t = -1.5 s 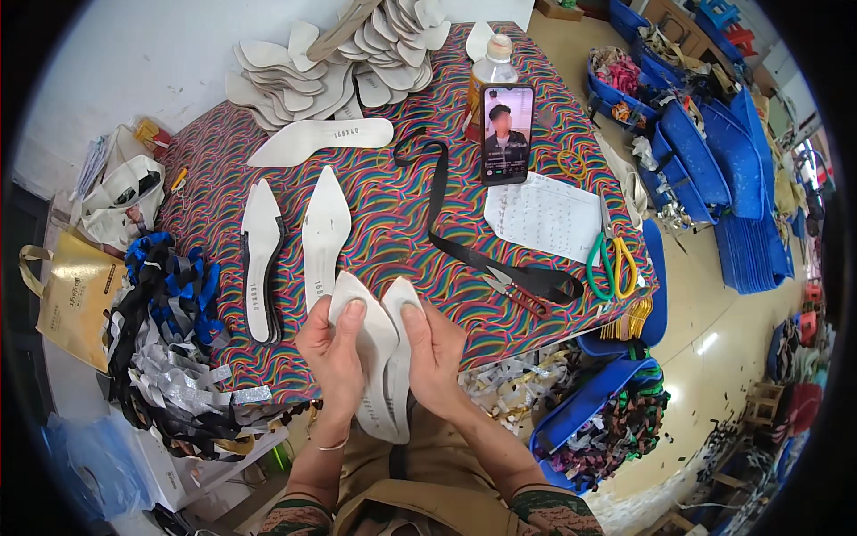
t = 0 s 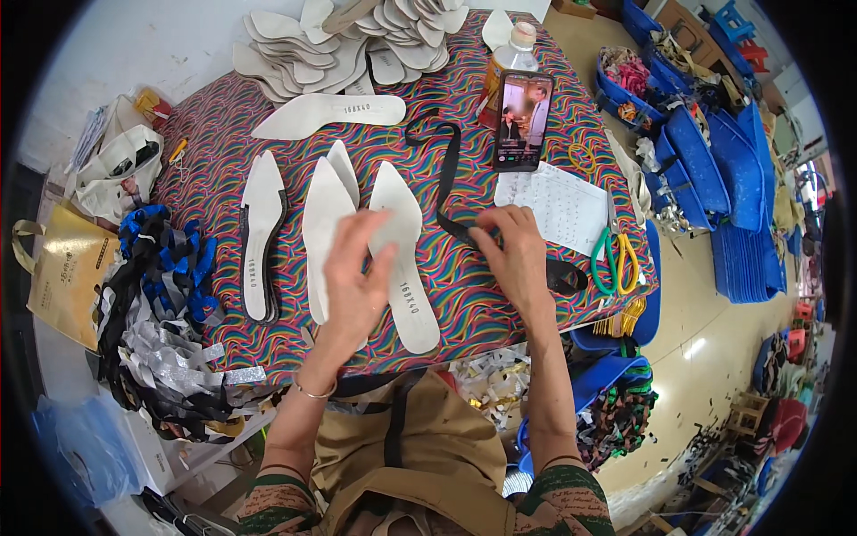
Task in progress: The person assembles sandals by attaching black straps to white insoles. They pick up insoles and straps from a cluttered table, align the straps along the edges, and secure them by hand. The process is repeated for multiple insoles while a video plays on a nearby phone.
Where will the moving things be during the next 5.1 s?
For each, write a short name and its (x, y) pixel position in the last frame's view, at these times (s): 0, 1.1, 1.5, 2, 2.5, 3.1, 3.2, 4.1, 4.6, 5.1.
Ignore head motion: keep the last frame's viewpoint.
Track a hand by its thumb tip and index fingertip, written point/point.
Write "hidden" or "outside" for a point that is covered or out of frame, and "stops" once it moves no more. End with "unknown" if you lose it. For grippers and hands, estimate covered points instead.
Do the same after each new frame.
white pointed insole: (327, 248) (327, 248) (327, 248) (327, 248) (327, 248) (349, 305) (374, 326) (392, 372) (392, 356) (395, 352)
long black strap: (455, 228) (427, 371) (430, 368) (450, 326) (434, 339) (440, 325) (463, 325) (444, 369) (437, 356) (432, 341)
left hand: (392, 246)/(385, 217) (318, 221)/(351, 195) (376, 268)/(412, 251) (442, 344)/(460, 354) (336, 247)/(298, 213) (363, 291)/(363, 273) (381, 308)/(388, 295) (409, 363)/(408, 338) (410, 344)/(408, 320) (413, 339)/(417, 317)
right hand: (477, 236)/(482, 224) (500, 448)/(499, 432) (506, 440)/(506, 433) (464, 323)/(449, 311) (427, 308)/(419, 320) (453, 281)/(437, 281) (473, 292)/(457, 286) (440, 351)/(439, 338) (438, 326)/(431, 321) (422, 366)/(408, 358)

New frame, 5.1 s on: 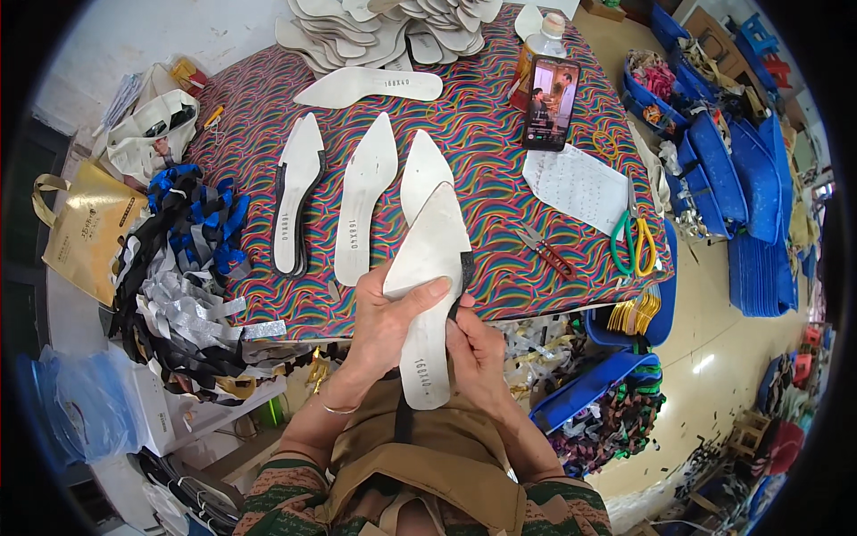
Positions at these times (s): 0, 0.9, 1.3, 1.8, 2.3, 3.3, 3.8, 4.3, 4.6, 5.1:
white pointed insole: (428, 288) (437, 261) (416, 244) (450, 270) (449, 281) (366, 260) (360, 279) (389, 325) (389, 324) (435, 344)
long black strap: (459, 295) (464, 259) (439, 281) (470, 304) (468, 292) (438, 329) (431, 326) (450, 347) (446, 343) (478, 339)
left hand: (445, 283)/(449, 265) (432, 270)/(443, 250) (410, 261)/(434, 266) (462, 317)/(471, 292) (459, 317)/(466, 284) (370, 241)/(389, 222) (411, 322)/(412, 300) (403, 359)/(421, 325) (389, 343)/(420, 313) (444, 361)/(447, 362)
right hand: (447, 320)/(434, 312) (452, 296)/(446, 291) (436, 335)/(437, 324) (466, 298)/(471, 286) (459, 296)/(464, 262) (446, 365)/(446, 347) (454, 349)/(455, 337) (465, 366)/(460, 337) (482, 352)/(466, 353) (520, 344)/(527, 336)

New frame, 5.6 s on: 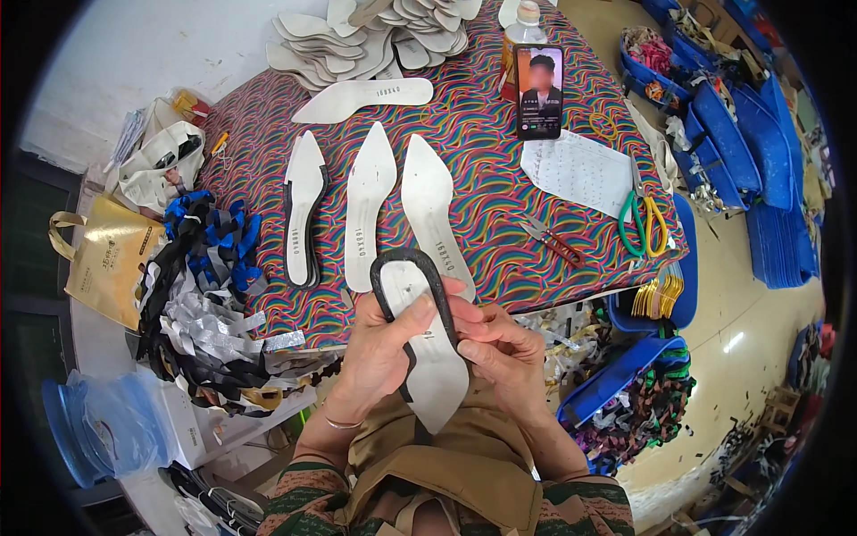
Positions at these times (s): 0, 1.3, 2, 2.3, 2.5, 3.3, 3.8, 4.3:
white pointed insole: (426, 335) (373, 283) (391, 264) (399, 262) (405, 260) (399, 274) (398, 277) (400, 283)
long black strap: (445, 308) (433, 296) (514, 234) (509, 224) (506, 217) (511, 243) (472, 276) (499, 236)
red-handled thread snips: (550, 240) (550, 240) (550, 240) (550, 240) (541, 233) (611, 241) hidden hidden
left hand: (425, 293)/(454, 279) (417, 272)/(432, 261) (380, 226)/(384, 225) unknown
right hand: (464, 348)/(466, 336) (474, 336)/(472, 318) (633, 221)/(641, 207) (554, 262)/(554, 241) (558, 261)/(556, 242) (589, 265)/(581, 255) (510, 311)/(492, 308) (480, 323)/(464, 315)

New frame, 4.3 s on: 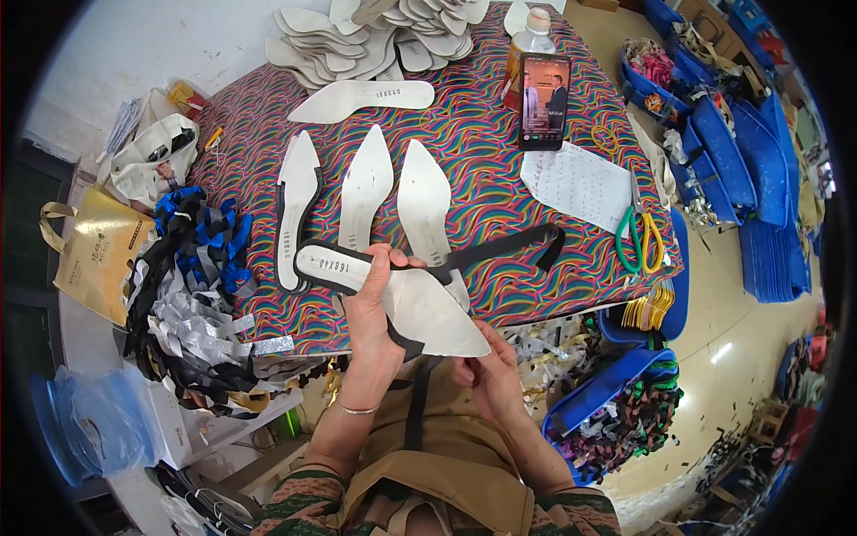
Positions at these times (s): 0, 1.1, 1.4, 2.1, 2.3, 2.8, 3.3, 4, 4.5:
white pointed insole: (394, 293) (392, 310) (395, 312) (418, 311) (453, 347) (454, 361) (455, 358) (451, 335) (425, 373)
red-handled thread snips: hidden (458, 289) (486, 338) (495, 367) (515, 334) hidden hidden (536, 273) hidden
left hand: (381, 251)/(385, 249) (414, 283)/(423, 270) (436, 300)/(447, 288) (464, 337)/(469, 301) (481, 366)/(484, 341) (471, 379)/(475, 363) (460, 410)/(483, 391) (437, 295)/(474, 321) (424, 317)/(452, 336)
right hand: (473, 336)/(457, 327) (478, 290)/(468, 305) (460, 326)/(475, 331) (462, 340)/(476, 342) (472, 313)/(475, 318) (473, 283)/(478, 294) (508, 258)/(478, 276) (492, 263)/(488, 281) (479, 291)/(476, 307)

